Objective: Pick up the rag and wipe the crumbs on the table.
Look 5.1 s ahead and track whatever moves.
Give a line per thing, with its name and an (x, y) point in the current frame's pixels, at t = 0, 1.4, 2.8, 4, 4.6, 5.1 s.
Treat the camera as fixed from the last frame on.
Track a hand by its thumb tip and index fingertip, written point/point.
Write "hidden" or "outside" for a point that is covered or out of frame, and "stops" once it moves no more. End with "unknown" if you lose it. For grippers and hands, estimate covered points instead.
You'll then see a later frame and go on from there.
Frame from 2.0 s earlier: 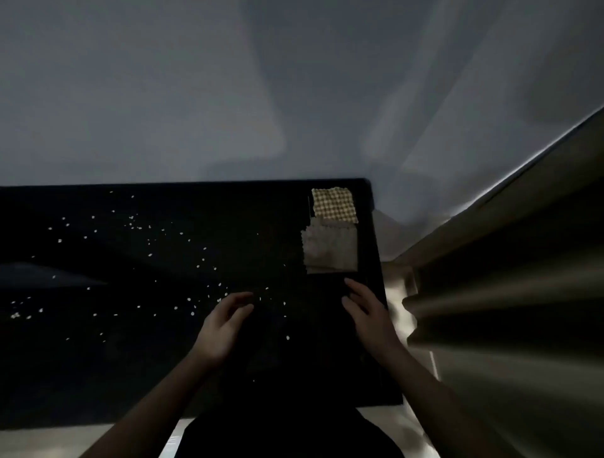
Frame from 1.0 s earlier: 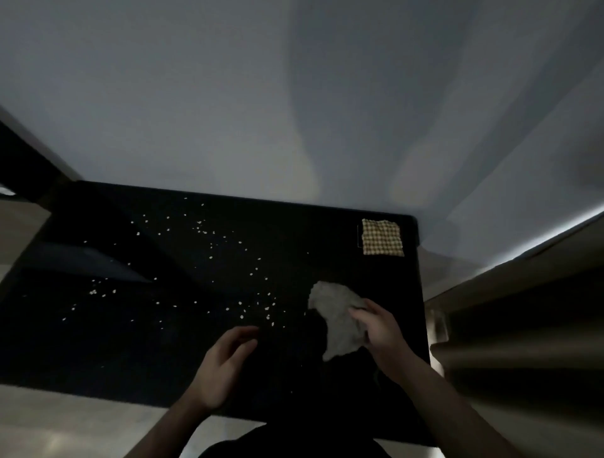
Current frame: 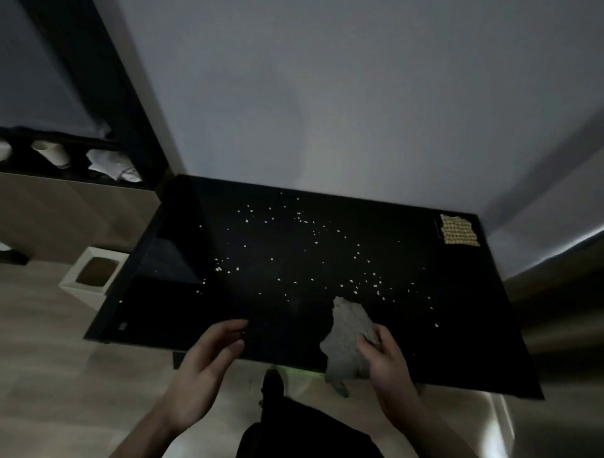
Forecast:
gray cleaning rag: (347, 344) (120, 270) (126, 242) (64, 252) (93, 325) (210, 274)
black square trash bin: hidden (67, 235) (143, 287) (39, 293) (25, 322) (35, 328)
left hand: (239, 343)/(250, 323) (61, 267)/(74, 260) (124, 299)/(116, 305) outside/(6, 294) outside outside
right hand: (357, 335)/(355, 326) (149, 283)/(147, 270) (127, 256)/(150, 238) (92, 272)/(94, 256) (131, 330)/(135, 320) (207, 281)/(220, 274)

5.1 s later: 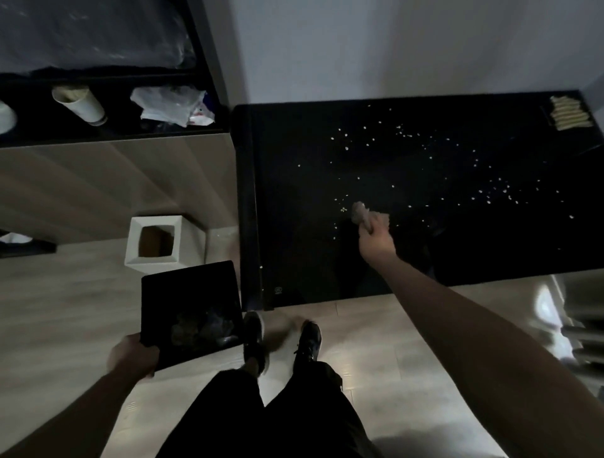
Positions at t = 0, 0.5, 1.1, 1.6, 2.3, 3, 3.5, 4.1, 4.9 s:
gray cleaning rag: (369, 217) (344, 236) (200, 287) (332, 243) (238, 273) (367, 206) (352, 208) (213, 229) (227, 212)
black square trash bin: (192, 314) (198, 298) (189, 295) (195, 297) (188, 291) (191, 257) (200, 252) (194, 239) (197, 232)
left hand: (147, 355)/(154, 354) (155, 333)/(166, 324) (152, 328)/(160, 323) (152, 330)/(160, 325) (146, 325)/(154, 326) (152, 288)/(155, 288) (163, 273)/(165, 271) (164, 258)/(170, 259) (165, 252)/(171, 253)
right hand: (359, 225)/(362, 215) (328, 251)/(338, 230) (222, 287)/(213, 269) (324, 256)/(324, 246) (266, 274)/(261, 261) (350, 213)/(362, 195) (335, 221)/(343, 198) (231, 230)/(227, 213) (226, 224)/(224, 208)

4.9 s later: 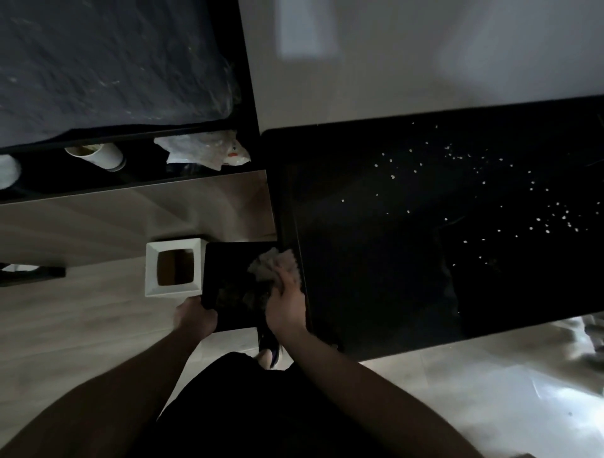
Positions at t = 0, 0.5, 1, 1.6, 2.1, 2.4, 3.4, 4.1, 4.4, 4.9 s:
gray cleaning rag: (276, 269) (405, 186) (384, 197) (276, 238) (389, 221) (278, 247) (359, 163) (343, 176) (432, 138) (405, 127)
black square trash bin: (239, 286) (238, 269) (242, 267) (240, 267) (244, 258) (244, 259) (246, 246) (244, 242) (245, 241) (244, 246)
left hand: (206, 312)/(212, 309) (203, 297)/(207, 292) (211, 292)/(213, 282) (208, 292)/(211, 287) (211, 282)/(210, 276) (212, 282)/(212, 280) (218, 271)/(219, 267) (216, 265)/(218, 262) (218, 264)/(219, 257) (215, 271)/(220, 266)
right hand: (277, 285)/(272, 263) (410, 198)/(412, 180) (365, 214)/(384, 192) (294, 245)/(287, 224) (379, 245)/(383, 220) (285, 257)/(279, 238) (351, 186)/(352, 163) (352, 185)/(344, 168) (434, 149)/(434, 141) (388, 144)/(396, 127)

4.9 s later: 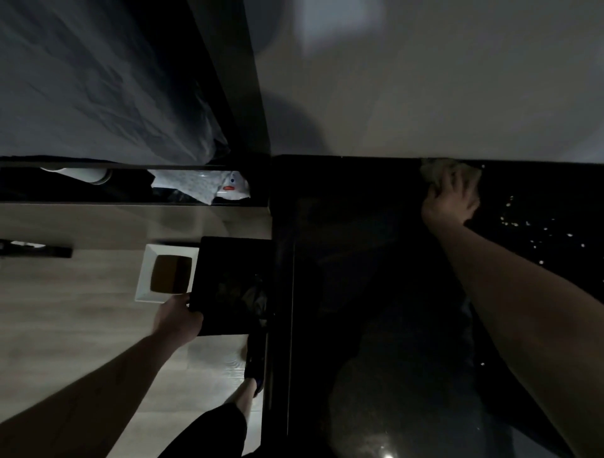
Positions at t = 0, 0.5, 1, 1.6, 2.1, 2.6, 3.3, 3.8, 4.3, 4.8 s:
gray cleaning rag: (451, 177) (267, 266) (368, 249) (296, 345) (345, 341) (285, 409) (462, 409) outside outside outside
black square trash bin: (232, 286) (230, 288) (234, 290) (221, 313) (221, 334) (213, 360) outside outside outside outside
left hand: (192, 314)/(200, 306) (197, 312)/(201, 303) (196, 314)/(200, 304) (167, 344)/(174, 335) (172, 365)/(177, 357) (157, 404)/(165, 386) outside outside outside outside
right hand: (425, 192)/(439, 173) (272, 278)/(264, 253) (352, 274)/(353, 248) (326, 352)/(337, 322) (333, 364)/(334, 335) (318, 418)/(315, 386) (435, 447)/(440, 409) outside outside outside

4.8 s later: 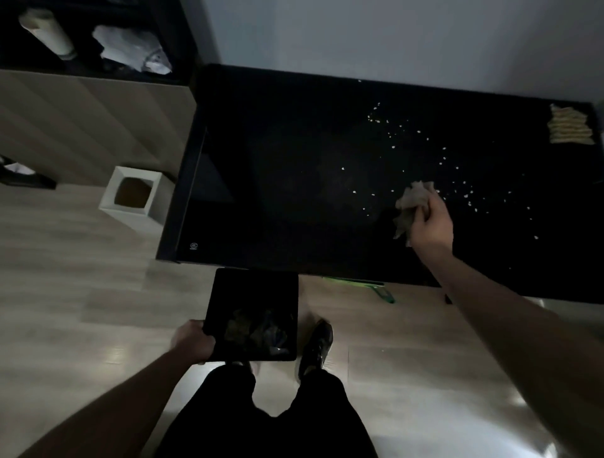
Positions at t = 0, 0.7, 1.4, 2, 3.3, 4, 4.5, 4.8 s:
gray cleaning rag: (413, 208) (311, 272) (368, 156) (313, 269) (299, 282) (374, 145) (318, 273) (354, 194)
black square trash bin: (253, 314) (282, 314) (305, 304) (296, 306) (288, 305) (314, 301) (311, 305) (325, 300)
left hand: (204, 342)/(215, 341) (245, 333)/(254, 322) (266, 326)/(268, 315) (267, 322)/(274, 319) (261, 312)/(266, 308) (275, 316)/(277, 307) (293, 318)/(293, 313) (297, 322)/(296, 315)
right hand: (416, 200)/(417, 188) (319, 286)/(306, 265) (371, 164)/(366, 151) (326, 284)/(305, 273) (322, 293)/(293, 282) (375, 161)/(369, 144) (336, 282)/(313, 277) (371, 212)/(351, 196)

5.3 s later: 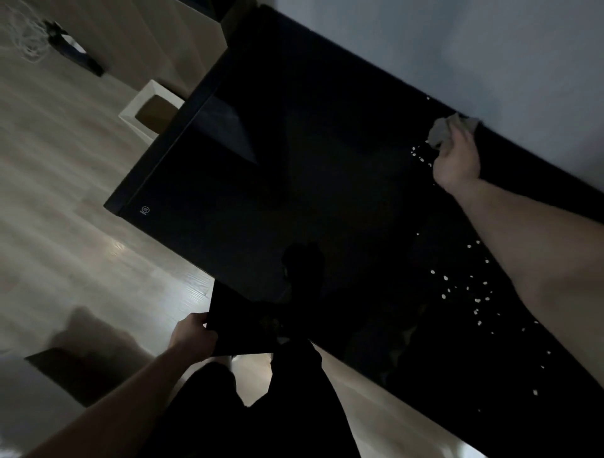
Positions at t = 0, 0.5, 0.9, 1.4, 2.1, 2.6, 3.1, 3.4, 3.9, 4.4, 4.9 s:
gray cleaning rag: (451, 131) (337, 188) (270, 266) (282, 257) (440, 251) (327, 300) (360, 340) (500, 312) (388, 328) (490, 339) (490, 380)
black square trash bin: (255, 323) (254, 321) (253, 331) (258, 332) (277, 347) (270, 354) (279, 363) (293, 369) (317, 377) (330, 386) (343, 393)
left hand: (208, 334)/(219, 320) (208, 335)/(217, 320) (210, 343)/(219, 329) (209, 351)/(216, 340) (233, 353)/(239, 340) (223, 353)/(236, 342) (224, 357)/(235, 353) (239, 363)/(249, 353) (272, 380)/(276, 368) (285, 400)/(281, 386) (303, 401)/(304, 381)
right hand: (448, 147)/(451, 128) (347, 215)/(333, 187) (286, 289)/(263, 268) (298, 282)/(280, 251) (438, 277)/(437, 244) (326, 328)/(324, 297) (358, 373)/(355, 338) (490, 333)/(494, 299) (394, 357)/(386, 325) (489, 372)/(487, 335) (480, 411)/(491, 371)

